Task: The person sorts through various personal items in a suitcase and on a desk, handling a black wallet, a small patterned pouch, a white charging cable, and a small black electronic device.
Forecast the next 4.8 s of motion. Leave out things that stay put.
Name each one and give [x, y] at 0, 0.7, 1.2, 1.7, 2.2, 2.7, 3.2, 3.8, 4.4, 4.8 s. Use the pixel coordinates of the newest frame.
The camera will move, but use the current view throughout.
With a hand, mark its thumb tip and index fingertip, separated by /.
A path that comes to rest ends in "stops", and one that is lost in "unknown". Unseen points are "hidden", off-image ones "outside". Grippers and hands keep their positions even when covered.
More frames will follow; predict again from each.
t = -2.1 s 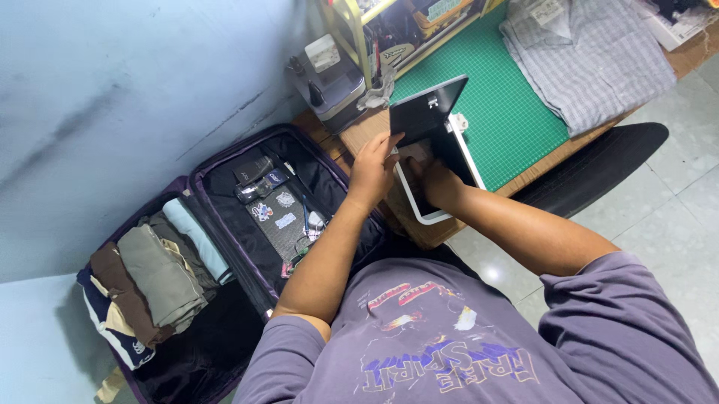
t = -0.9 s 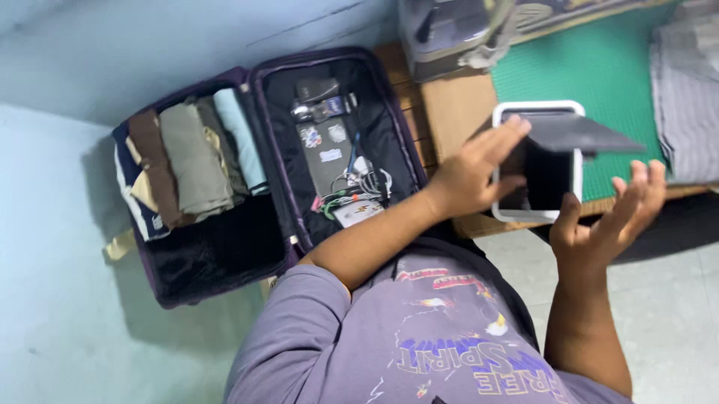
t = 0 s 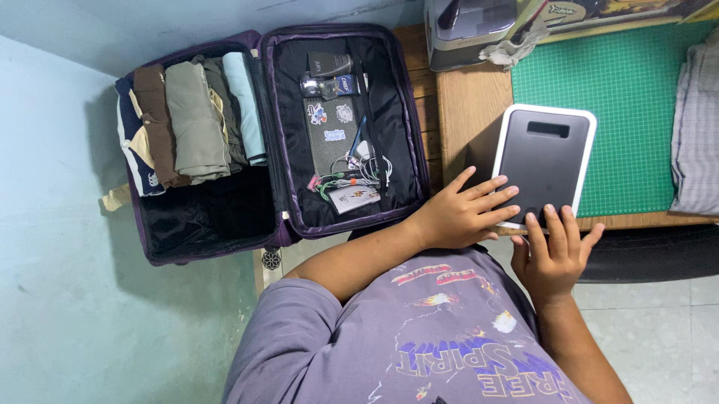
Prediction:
black bin with white-rimmed lid: [544, 164] [538, 159] [531, 115] [540, 127] stops
loosely coiled white charging cable: [374, 169] [374, 169] [374, 169] [374, 169] [388, 166] [397, 158] [414, 188] [532, 226] [531, 224] [495, 222]
left hand: [497, 240]/[513, 210] [492, 234]/[498, 207] [428, 223]/[424, 207] [362, 226]/[351, 214] [345, 223]/[336, 210] [357, 219]/[350, 204] [400, 194]/[401, 166] [503, 210]/[510, 212] [506, 210]/[513, 207] [478, 214]/[491, 213]
right hand: [516, 232]/[529, 217] [497, 223]/[518, 211] [493, 186]/[518, 175] [405, 186]/[404, 178] [407, 166]/[409, 159] [427, 159]/[430, 152] [447, 193]/[451, 180] [523, 250]/[532, 224] [538, 253]/[552, 233] [515, 246]/[516, 223]

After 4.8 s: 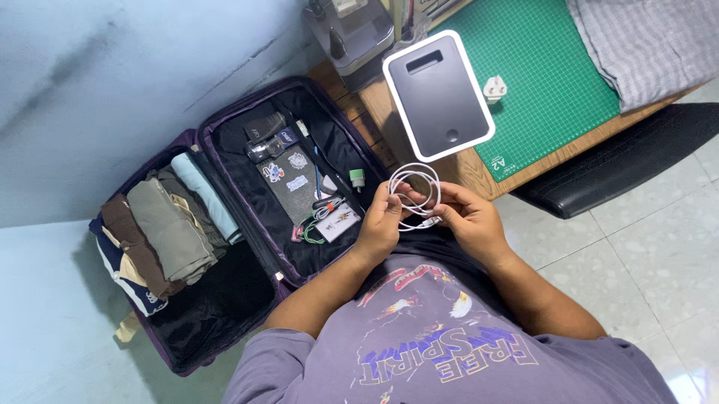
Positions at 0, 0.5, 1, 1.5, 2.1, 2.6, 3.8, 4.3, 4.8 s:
loosely coiled white charging cable: [413, 193] [467, 177] [510, 137] [483, 148] stops
silver power bank with stickers: [337, 222] [337, 222] [337, 222] [337, 222] [337, 222] [337, 222] [339, 226] [356, 202] [414, 217]
left hand: [393, 193]/[409, 188] [408, 196]/[422, 174] [453, 184]/[454, 176] [435, 195]/[437, 190] [337, 218]/[338, 213] [315, 260]/[302, 251] [327, 262]/[313, 248] [327, 255]/[314, 240] [387, 225]/[388, 209]
right hand: [438, 206]/[432, 186] [484, 187]/[479, 180] [519, 149]/[523, 145] [488, 157]/[509, 144] [362, 211]/[364, 205] [342, 204]/[342, 200] [351, 217]/[345, 209] [361, 200]/[356, 196] [429, 217]/[427, 206]

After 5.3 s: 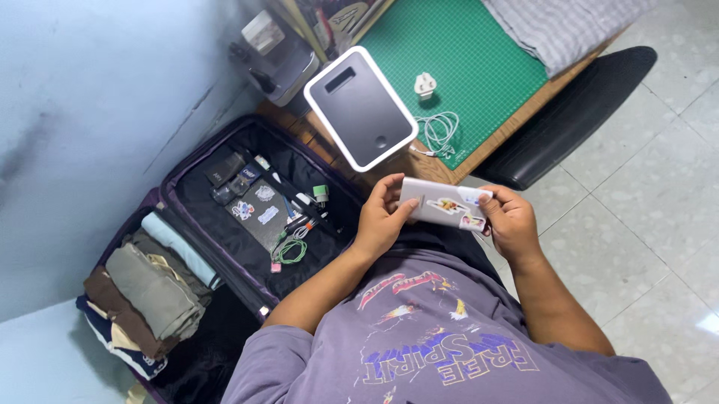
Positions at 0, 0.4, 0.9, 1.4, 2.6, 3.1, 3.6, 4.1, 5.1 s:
silver power bank with stickers: [446, 204] [487, 149] [478, 137] [478, 108] [468, 109] stops
white cable bundle with orange tie: [301, 230] [301, 230] [301, 230] [301, 230] [301, 230] [301, 230] [301, 230] [307, 233] [328, 212]
left hand: [414, 203]/[406, 179] [444, 177]/[445, 161] [479, 131]/[479, 125] [489, 123]/[480, 121] [385, 195]/[399, 190] [295, 248]/[303, 234] [264, 285]/[269, 273] [263, 291]/[276, 276] [279, 272]/[293, 260]
right hand: [482, 196]/[472, 197] [514, 172]/[520, 166] [511, 148]/[516, 131] [497, 110]/[499, 106] [430, 195]/[420, 174] [360, 228]/[342, 214] [313, 233]/[299, 227] [314, 235]/[305, 224] [329, 215]/[333, 213]

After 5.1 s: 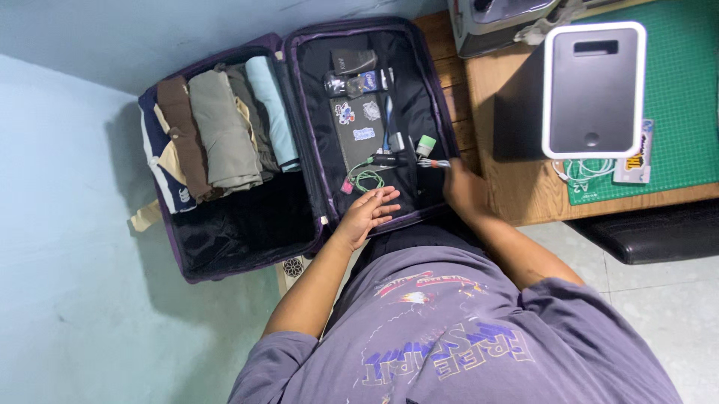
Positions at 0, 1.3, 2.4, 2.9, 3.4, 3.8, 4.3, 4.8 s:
white cable bundle with orange tie: [434, 164] [524, 212] [557, 158] [589, 178] [625, 168] [617, 113] [631, 113] [631, 113]
left hand: [378, 193]/[392, 190] [516, 199]/[515, 193] [587, 229]/[575, 219] [591, 221]/[580, 213] [600, 223]/[592, 208] [630, 217]/[631, 176] [607, 213]/[608, 194] [478, 206]/[481, 192]
right hand: [448, 170]/[450, 170] [554, 245]/[553, 229] [590, 173]/[598, 170] [641, 196]/[649, 192] [682, 178]/[691, 177] [673, 124]/[680, 120] [636, 203]/[647, 192] [517, 206]/[512, 192]

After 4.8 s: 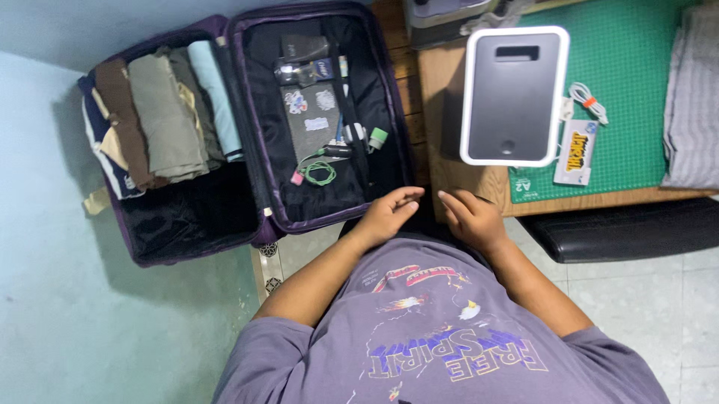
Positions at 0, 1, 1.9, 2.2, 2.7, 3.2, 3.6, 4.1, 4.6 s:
green and white plug adapter: [377, 138] [389, 163] [508, 230] [552, 225] [625, 184] [606, 86] [592, 85] [600, 103] [600, 103]
left hand: [415, 205]/[421, 191] [362, 209]/[364, 191] [499, 253]/[522, 223] [534, 257]/[559, 221] [597, 250]/[617, 208] [588, 225]/[593, 202] [565, 216]/[570, 199] [558, 232]/[573, 201] [495, 262]/[512, 225]
right hand: [449, 206]/[441, 193] [381, 172]/[387, 153] [550, 248]/[522, 223] [592, 239]/[576, 220] [662, 192]/[639, 178] [602, 94]/[628, 80] [590, 100]/[610, 78] [608, 197]/[648, 180] [510, 246]/[533, 234]

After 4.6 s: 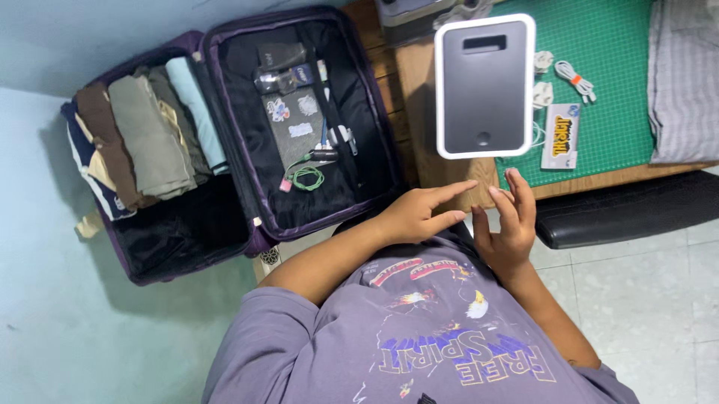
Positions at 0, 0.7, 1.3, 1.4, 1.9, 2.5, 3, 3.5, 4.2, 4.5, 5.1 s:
metal nail clipper: hidden hidden [361, 143] [364, 149] [417, 181] [479, 193] [525, 193] [529, 114] outside outside outside
left hand: [461, 219]/[475, 182] [359, 172]/[353, 152] [357, 164]/[351, 151] [360, 163]/[354, 149] [412, 180]/[416, 173] [470, 193]/[478, 172] [503, 195]/[505, 173] [487, 111]/[488, 109] [442, 25]/[440, 4] [445, 20]/outside [444, 36]/[421, 5]
right hand: [476, 204]/[494, 187] [358, 156]/[356, 146] [362, 150]/[369, 143] [366, 155]/[369, 147] [423, 196]/[423, 185] [485, 222]/[485, 214] [544, 209]/[556, 197] [569, 127]/[575, 121] outside outside outside/[485, 5]

